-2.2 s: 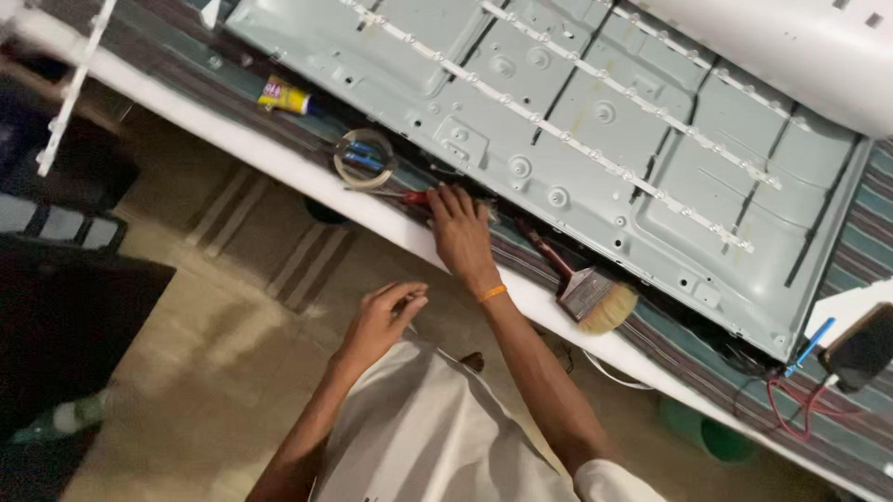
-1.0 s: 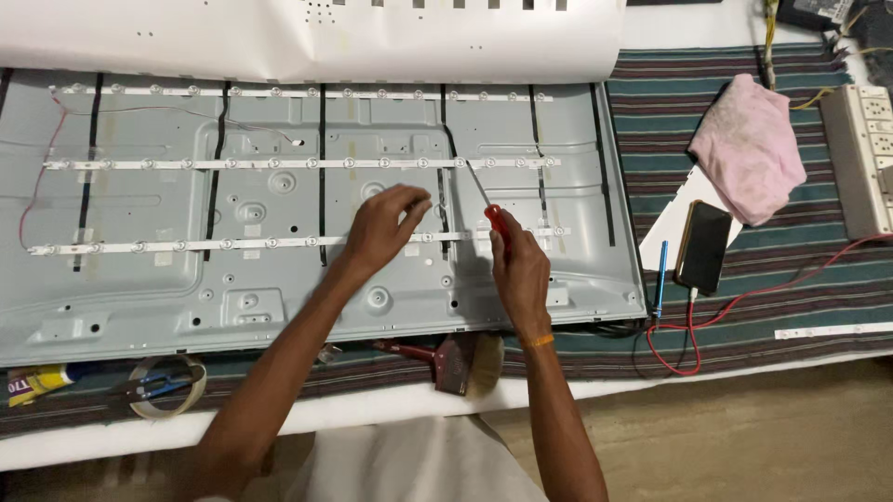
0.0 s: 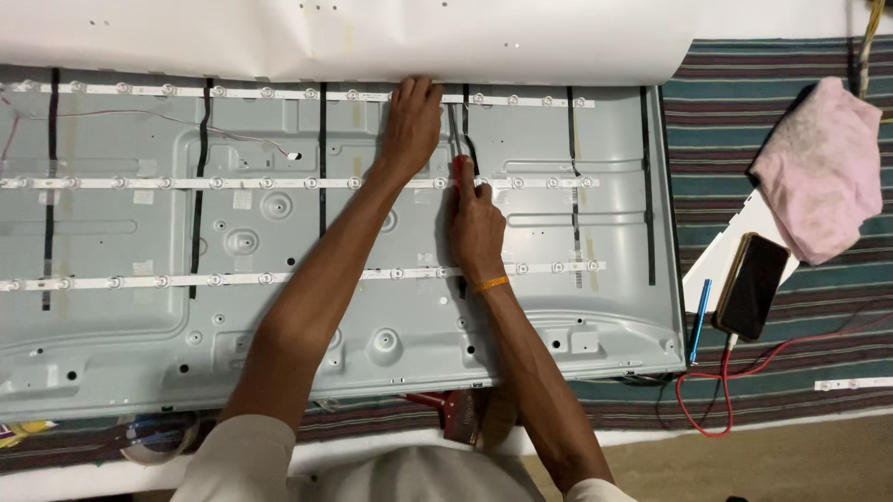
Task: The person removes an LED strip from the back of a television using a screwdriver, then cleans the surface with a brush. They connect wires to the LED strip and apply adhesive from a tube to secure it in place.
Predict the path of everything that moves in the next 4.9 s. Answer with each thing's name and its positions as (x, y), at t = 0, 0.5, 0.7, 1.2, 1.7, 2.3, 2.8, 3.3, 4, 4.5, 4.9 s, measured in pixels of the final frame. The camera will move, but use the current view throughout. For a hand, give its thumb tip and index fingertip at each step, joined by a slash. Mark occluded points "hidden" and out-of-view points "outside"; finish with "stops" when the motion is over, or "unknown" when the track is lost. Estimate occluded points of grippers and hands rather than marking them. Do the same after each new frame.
red-handled screwdriver: (460, 159) (459, 145) (459, 142) (458, 145) (465, 162) (508, 147) (501, 150) (506, 133) (523, 160) (538, 166) (538, 166)
white LED strip: (300, 95) (300, 95) (300, 95) (300, 95) (300, 95) (300, 95) (300, 95) (301, 100) (295, 89) (284, 83) (320, 87)
left hand: (446, 104)/(444, 79) (449, 110)/(443, 85) (450, 104)/(444, 86) (449, 97)/(440, 80) (448, 95)/(442, 78) (448, 97)/(443, 80) (457, 103)/(442, 81) (458, 96)/(443, 79) (444, 67)/(437, 51) (415, 57)/(401, 25) (399, 130)/(365, 104)
right hand: (458, 194)/(471, 160) (460, 162)/(464, 142) (460, 169)/(467, 145) (462, 174)/(468, 140) (465, 197)/(478, 158) (510, 173)/(516, 144) (502, 190)/(517, 146) (518, 154)/(513, 133) (512, 110)/(531, 102) (441, 5)/(436, 16) outside

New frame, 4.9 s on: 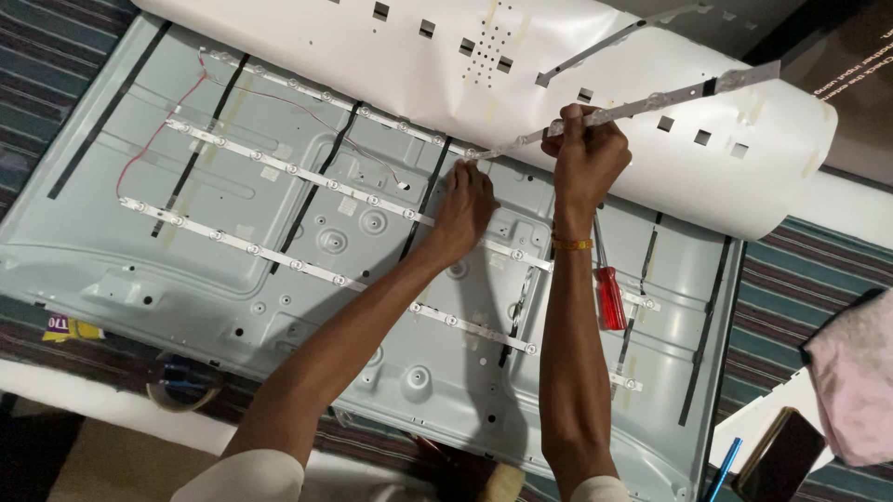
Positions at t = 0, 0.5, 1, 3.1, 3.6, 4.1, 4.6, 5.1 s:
white LED strip: (453, 149) (428, 85) (334, 8) hidden hidden outside outside outside
strip of black tape: (324, 170) (324, 170) (324, 170) (231, 122) (141, 135) outside outside outside
left hand: (500, 204)/(481, 173) (497, 210)/(481, 172) (479, 209)/(466, 180) (244, 122)/(249, 133) (155, 126)/(167, 144) outside outside outside
right hand: (570, 104)/(563, 113) outside outside unknown

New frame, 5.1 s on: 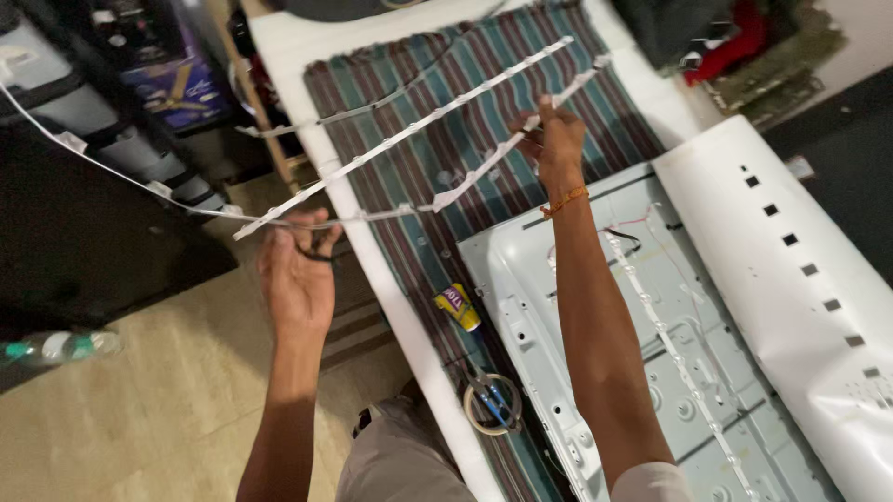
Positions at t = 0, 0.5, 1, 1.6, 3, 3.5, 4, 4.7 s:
white LED strip: (426, 208) (356, 129) (360, 128) (409, 158) stops
strip of black tape: (314, 251) (362, 126) (339, 142) (350, 150) stops
left hand: (276, 231)/(290, 219) (344, 96)/(353, 95) (327, 129)/(318, 131) (579, 234)/(575, 230) (546, 466)/(557, 448) outside (443, 418)/(443, 412) (433, 463)/(429, 456)
right hand: (548, 95)/(537, 103) (559, 270)/(554, 261) (524, 405)/(524, 392) (547, 422)/(549, 407) outside outside outside outside

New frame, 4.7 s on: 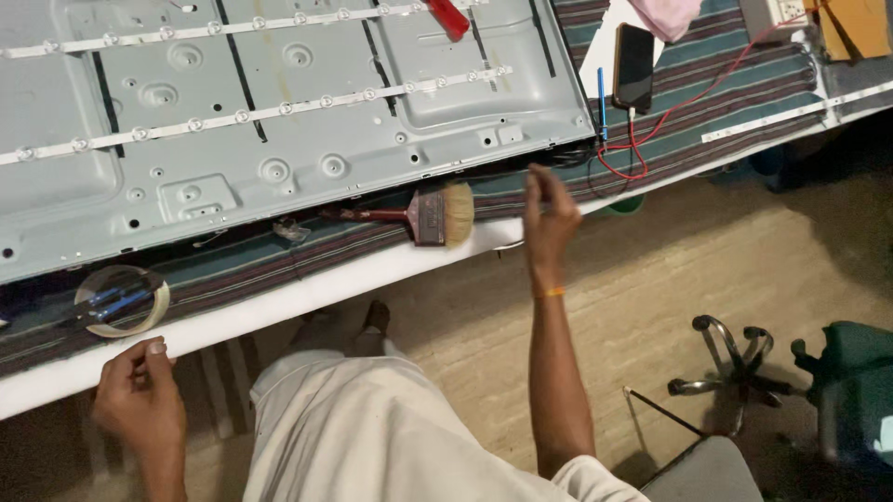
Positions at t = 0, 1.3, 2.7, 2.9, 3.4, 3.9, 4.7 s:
blue pry tool: (601, 103) hidden outside outside outside outside outside
left hand: (154, 345)/(157, 346) outside outside outside outside outside outside
right hand: (533, 180)/(536, 168) outside outside outside outside outside outside

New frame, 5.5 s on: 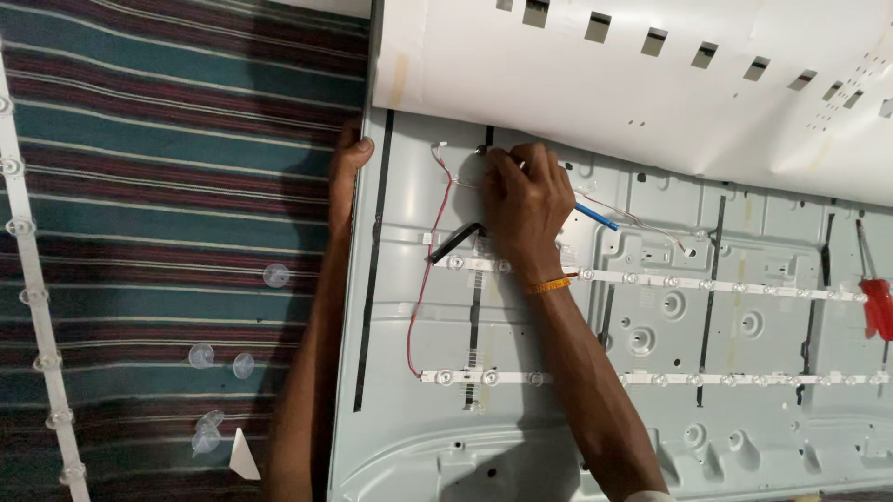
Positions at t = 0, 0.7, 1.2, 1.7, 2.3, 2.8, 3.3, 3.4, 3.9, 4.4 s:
blue pry tool: (578, 208) (580, 212) (577, 213) (570, 210) (563, 201) (560, 200) (558, 200) (562, 199) (635, 216) (632, 219)
left hand: (367, 146)/(383, 124) (368, 144)/(383, 123) (367, 143)/(382, 121) (366, 142)/(379, 120) (364, 133)/(375, 112) (361, 134)/(375, 117) (359, 133)/(376, 118) (359, 130)/(374, 113) (357, 125)/(370, 110) (351, 125)/(365, 106)
right hand: (497, 170)/(495, 157) (499, 170)/(498, 161) (502, 171)/(500, 160) (497, 169)/(495, 155) (491, 164)/(489, 149) (488, 164)/(488, 151) (489, 162)/(490, 149) (487, 163)/(487, 151) (572, 172)/(573, 159) (572, 174)/(575, 161)

